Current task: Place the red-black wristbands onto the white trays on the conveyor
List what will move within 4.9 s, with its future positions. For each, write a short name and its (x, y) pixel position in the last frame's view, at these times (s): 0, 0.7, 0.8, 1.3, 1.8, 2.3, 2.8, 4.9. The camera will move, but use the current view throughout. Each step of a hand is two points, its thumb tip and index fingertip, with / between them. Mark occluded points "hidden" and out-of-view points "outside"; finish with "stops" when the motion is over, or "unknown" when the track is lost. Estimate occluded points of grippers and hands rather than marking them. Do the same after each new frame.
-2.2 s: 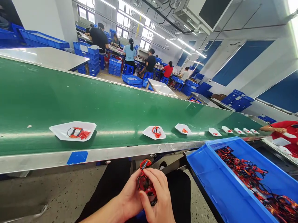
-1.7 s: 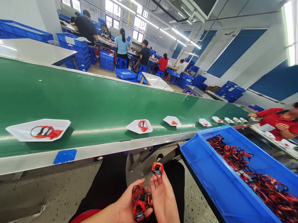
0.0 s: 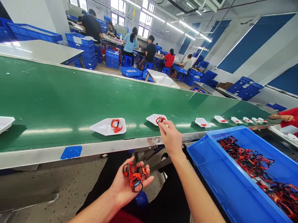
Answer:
bunch of red-black wristbands: (135, 176) (134, 170) (134, 169) (135, 170) (135, 169) (135, 174) (146, 196) (146, 185)
red-black wristband: (136, 183) (141, 179) (143, 179) (161, 173) (162, 173) (189, 210) (172, 184) hidden
left hand: (135, 158)/(141, 163) (137, 158)/(142, 160) (136, 159)/(141, 160) (135, 159)/(140, 160) (136, 159)/(140, 161) (139, 162)/(140, 165) (156, 178)/(161, 184) (153, 165)/(154, 172)
right hand: (162, 128)/(158, 124) (144, 188)/(145, 173) (145, 188)/(146, 173) (167, 178)/(160, 173) (168, 179)/(162, 175) (187, 205)/(177, 196) (176, 190)/(168, 178) outside/(182, 202)

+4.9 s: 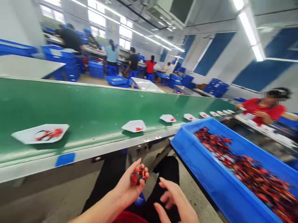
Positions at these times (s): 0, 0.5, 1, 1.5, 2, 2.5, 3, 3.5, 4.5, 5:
bunch of red-black wristbands: (138, 176) (128, 168) (128, 169) (124, 168) (119, 165) (127, 168) (133, 165) hidden hidden hidden
red-black wristband: hidden hidden (128, 167) (119, 168) outside stops
red-black wristband: hidden hidden hidden hidden hidden (126, 164) (134, 161) (145, 158) (92, 126) (92, 126)
left hand: (142, 159)/(144, 164) (125, 155)/(129, 160) (126, 157)/(131, 161) (123, 155)/(128, 159) (116, 156)/(121, 156) (122, 156)/(129, 158) (132, 160)/(136, 156) (129, 156)/(135, 157) (133, 165)/(127, 146) (138, 171)/(129, 148)
right hand: (161, 202)/(165, 179) (128, 176)/(128, 162) (138, 172)/(140, 159) (132, 176)/(134, 164) (113, 141)/(111, 128) (131, 170)/(131, 156) (138, 167)/(140, 155) (154, 157)/(148, 151) (142, 159)/(139, 154) (137, 166)/(135, 163)

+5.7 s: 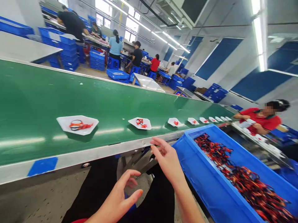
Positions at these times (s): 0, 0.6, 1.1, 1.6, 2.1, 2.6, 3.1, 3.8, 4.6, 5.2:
bunch of red-black wristbands: hidden hidden hidden (133, 178) (135, 174) (132, 174) (131, 172) (132, 170) (134, 174) (131, 169)
red-black wristband: hidden hidden hidden hidden hidden (145, 167) (148, 165) (130, 128) stops
red-black wristband: hidden hidden hidden hidden hidden hidden hidden hidden (143, 155) (141, 129)
left hand: (140, 190)/(141, 176) (143, 191)/(143, 190) (148, 184)/(148, 188) unknown
right hand: (155, 146)/(154, 138) (199, 154)/(196, 150) unknown

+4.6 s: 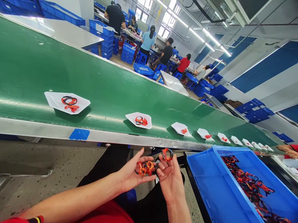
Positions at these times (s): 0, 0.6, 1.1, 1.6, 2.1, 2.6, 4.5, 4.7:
bunch of red-black wristbands: (146, 168) (145, 162) (143, 170) (143, 174) hidden hidden hidden hidden
red-black wristband: (167, 154) (171, 126) stops
red-black wristband: hidden hidden (160, 166) (154, 167) (158, 142) (160, 122) stops
red-black wristband: hidden hidden hidden hidden (143, 171) (142, 166) (191, 128) (192, 124)
left hand: (144, 149)/(152, 158) (141, 145)/(152, 153) (150, 155)/(155, 158) (153, 165)/(156, 165) (149, 158)/(154, 162) (145, 149)/(154, 156) (146, 153)/(154, 160) (147, 157)/(155, 163)
right hand: (174, 154)/(165, 154) (157, 158)/(159, 147) (163, 170)/(163, 159) (169, 170)/(163, 161) (179, 139)/(179, 132) (146, 174)/(149, 159) (186, 127)/(192, 120) (171, 127)/(173, 118)

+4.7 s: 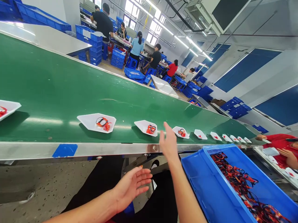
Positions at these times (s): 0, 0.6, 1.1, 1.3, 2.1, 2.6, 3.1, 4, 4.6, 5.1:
bunch of red-black wristbands: hidden hidden hidden (235, 172) (269, 181) (136, 169) (135, 174) (138, 180) (139, 178) (138, 171)
red-black wristband: hidden hidden hidden hidden hidden hidden hidden (165, 163) (169, 159) (155, 130)
left hand: (142, 166)/(151, 171) (152, 182)/(157, 189) (141, 171)/(144, 174) (143, 172)/(145, 176) (160, 174)/(170, 183) (137, 154)/(145, 159) (136, 159)/(145, 164) (140, 164)/(147, 167) (139, 161)/(146, 164) (136, 156)/(143, 158)
right hand: (163, 132)/(165, 123) (266, 177)/(265, 158) unknown

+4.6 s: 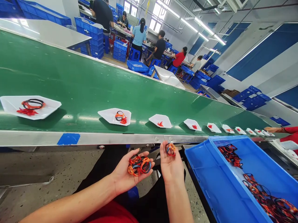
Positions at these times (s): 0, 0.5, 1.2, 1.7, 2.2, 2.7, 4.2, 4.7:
bunch of red-black wristbands: (140, 165) (138, 159) (139, 162) (139, 161) (138, 159) (137, 160) (135, 162) (141, 162)
red-black wristband: (170, 149) (155, 119) stops
red-black wristband: hidden hidden (160, 163) (166, 161) (173, 127) (161, 120) stops
left hand: (140, 150)/(147, 153) (136, 145)/(144, 147) (140, 148)/(148, 149) (140, 147)/(147, 148) (138, 146)/(146, 146) (139, 146)/(148, 146) (138, 147)/(144, 152) (140, 149)/(146, 152)
right hand: (175, 145)/(171, 142) (157, 139)/(157, 130) (160, 169)/(163, 154) (171, 162)/(164, 159) (171, 133)/(176, 128) (147, 167)/(146, 156) (176, 128)/(178, 124) (143, 169)/(143, 156)

